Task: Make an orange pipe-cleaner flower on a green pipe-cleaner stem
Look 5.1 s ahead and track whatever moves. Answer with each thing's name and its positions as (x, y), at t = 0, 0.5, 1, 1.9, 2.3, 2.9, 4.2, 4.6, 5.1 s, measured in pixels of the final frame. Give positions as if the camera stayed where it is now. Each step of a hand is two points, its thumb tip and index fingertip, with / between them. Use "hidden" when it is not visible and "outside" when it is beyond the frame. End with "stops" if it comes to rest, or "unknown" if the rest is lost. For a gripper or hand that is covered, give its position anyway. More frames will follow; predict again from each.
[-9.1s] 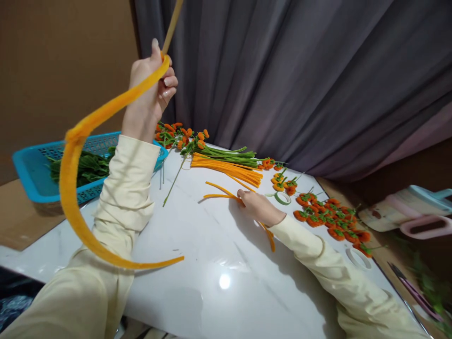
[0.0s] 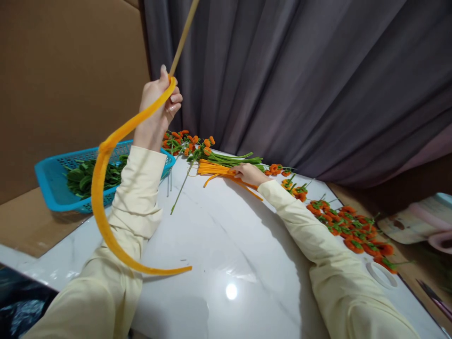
wooden stick: hidden (180, 46) (181, 44) (178, 48) (178, 50) (181, 42) (335, 172) (363, 208) (409, 269)
long orange pipe cleaner: hidden (105, 146) (106, 147) (104, 146) (108, 147) (111, 147) (360, 307) outside outside
pair of bent orange pipe cleaners: (233, 177) (231, 176) (231, 175) (234, 151) (232, 177) hidden hidden hidden hidden
right hand: (238, 175)/(230, 170) (244, 170)/(235, 170) (235, 172)/(230, 174) (240, 152)/(235, 152) (229, 174)/(229, 173) (227, 177)/(225, 172) (307, 187)/(301, 204) (354, 221)/(323, 218) (373, 211)/(349, 222)

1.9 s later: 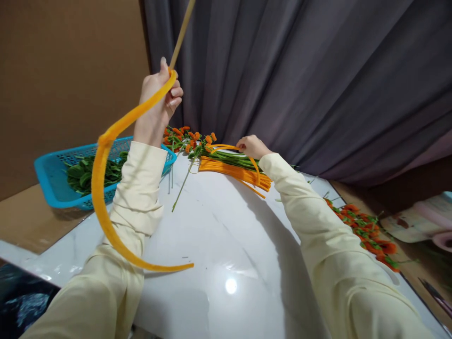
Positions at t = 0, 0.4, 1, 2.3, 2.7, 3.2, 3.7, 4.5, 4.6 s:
wooden stick: (181, 38) (181, 40) (184, 31) (345, 170) (374, 207) (422, 271) outside outside outside
long orange pipe cleaner: (105, 141) (109, 143) (112, 143) (368, 309) outside outside outside outside outside
pair of bent orange pipe cleaners: (237, 148) (234, 174) hidden hidden hidden hidden hidden hidden hidden
left hand: (163, 58)/(168, 73) (163, 58)/(171, 73) (163, 56)/(171, 73) (319, 161)/(298, 174) (335, 202)/(306, 213) (370, 224)/(322, 233) (389, 271)/(348, 256) (376, 266)/(371, 245) (381, 272)/(373, 248)
right hand: (242, 149)/(237, 149) (232, 171)/(231, 170) (229, 174)/(227, 170) (315, 185)/(308, 203) (362, 221)/(330, 216) (384, 211)/(357, 221) (389, 256)/(374, 268) (389, 257)/(340, 260) (398, 266)/(342, 264)

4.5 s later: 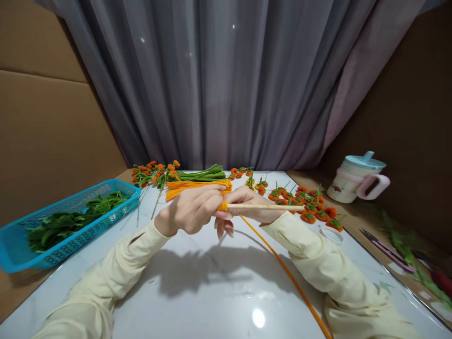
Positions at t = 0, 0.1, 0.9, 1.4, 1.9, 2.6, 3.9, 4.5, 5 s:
wooden stick: (260, 206) (261, 210) (246, 177) (253, 199) (262, 222) (252, 207) (235, 209) (254, 215) (239, 191)
long orange pipe cleaner: (281, 264) (281, 265) (283, 259) (323, 304) (304, 267) (285, 263) (305, 268) (306, 270) (310, 268)
left hand: (227, 218)/(228, 207) (227, 220)/(229, 208) (218, 189)/(220, 185) (230, 194)/(223, 204) (230, 193)/(216, 209) (223, 195)/(232, 182) (221, 189)/(217, 198) (225, 193)/(227, 189) (212, 195)/(227, 193)
right hand: (226, 209)/(221, 223) (228, 212)/(222, 226) (219, 200)/(216, 210) (249, 203)/(245, 210) (238, 195)/(248, 205) (227, 199)/(234, 209) (246, 197)/(244, 204) (233, 193)/(241, 204) (216, 205)/(219, 219)

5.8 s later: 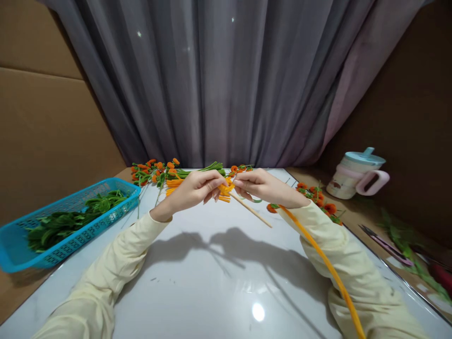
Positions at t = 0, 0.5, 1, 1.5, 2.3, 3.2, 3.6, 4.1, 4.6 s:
wooden stick: (249, 209) (251, 193) (260, 187) (237, 168) (258, 219) (248, 166) (230, 172) (234, 190) (239, 210)
long orange pipe cleaner: (321, 254) (345, 256) (338, 244) (307, 232) (328, 240) (325, 250) (299, 267) (308, 265) (346, 251)
left hand: (224, 179)/(224, 190) (223, 173)/(225, 168) (218, 182)/(234, 177) (211, 177)/(219, 174) (228, 199)/(231, 204) (218, 170)/(227, 168) (205, 189)/(224, 185) (209, 195)/(223, 198) (228, 198)/(222, 201)
right hand: (231, 183)/(243, 196) (223, 174)/(227, 189) (227, 185)/(228, 190) (220, 188)/(223, 198) (233, 192)/(246, 204) (224, 177)/(226, 189) (235, 193)/(231, 199) (243, 194)/(236, 199) (237, 200)/(236, 206)

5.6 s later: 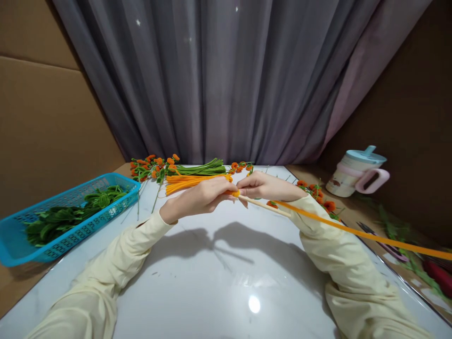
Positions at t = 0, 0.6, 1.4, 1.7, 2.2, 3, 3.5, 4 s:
wooden stick: (263, 205) (265, 198) (251, 175) (240, 182) (256, 209) (257, 179) (243, 175) (249, 205)
long orange pipe cleaner: (343, 227) (343, 225) (316, 224) (325, 253) (329, 237) (331, 247) (330, 256) (335, 253)
left hand: (233, 197)/(236, 196) (231, 193)/(236, 192) (222, 175)/(227, 176) (219, 180)/(222, 183) (228, 196)/(231, 204) (224, 180)/(231, 177) (217, 179)/(225, 179) (222, 195)/(229, 202)
right hand: (236, 194)/(237, 204) (238, 188)/(245, 202) (223, 199)/(228, 209) (232, 198)/(237, 212) (241, 184)/(255, 196) (230, 185)/(240, 200) (231, 190)/(236, 201) (249, 193)/(246, 200)

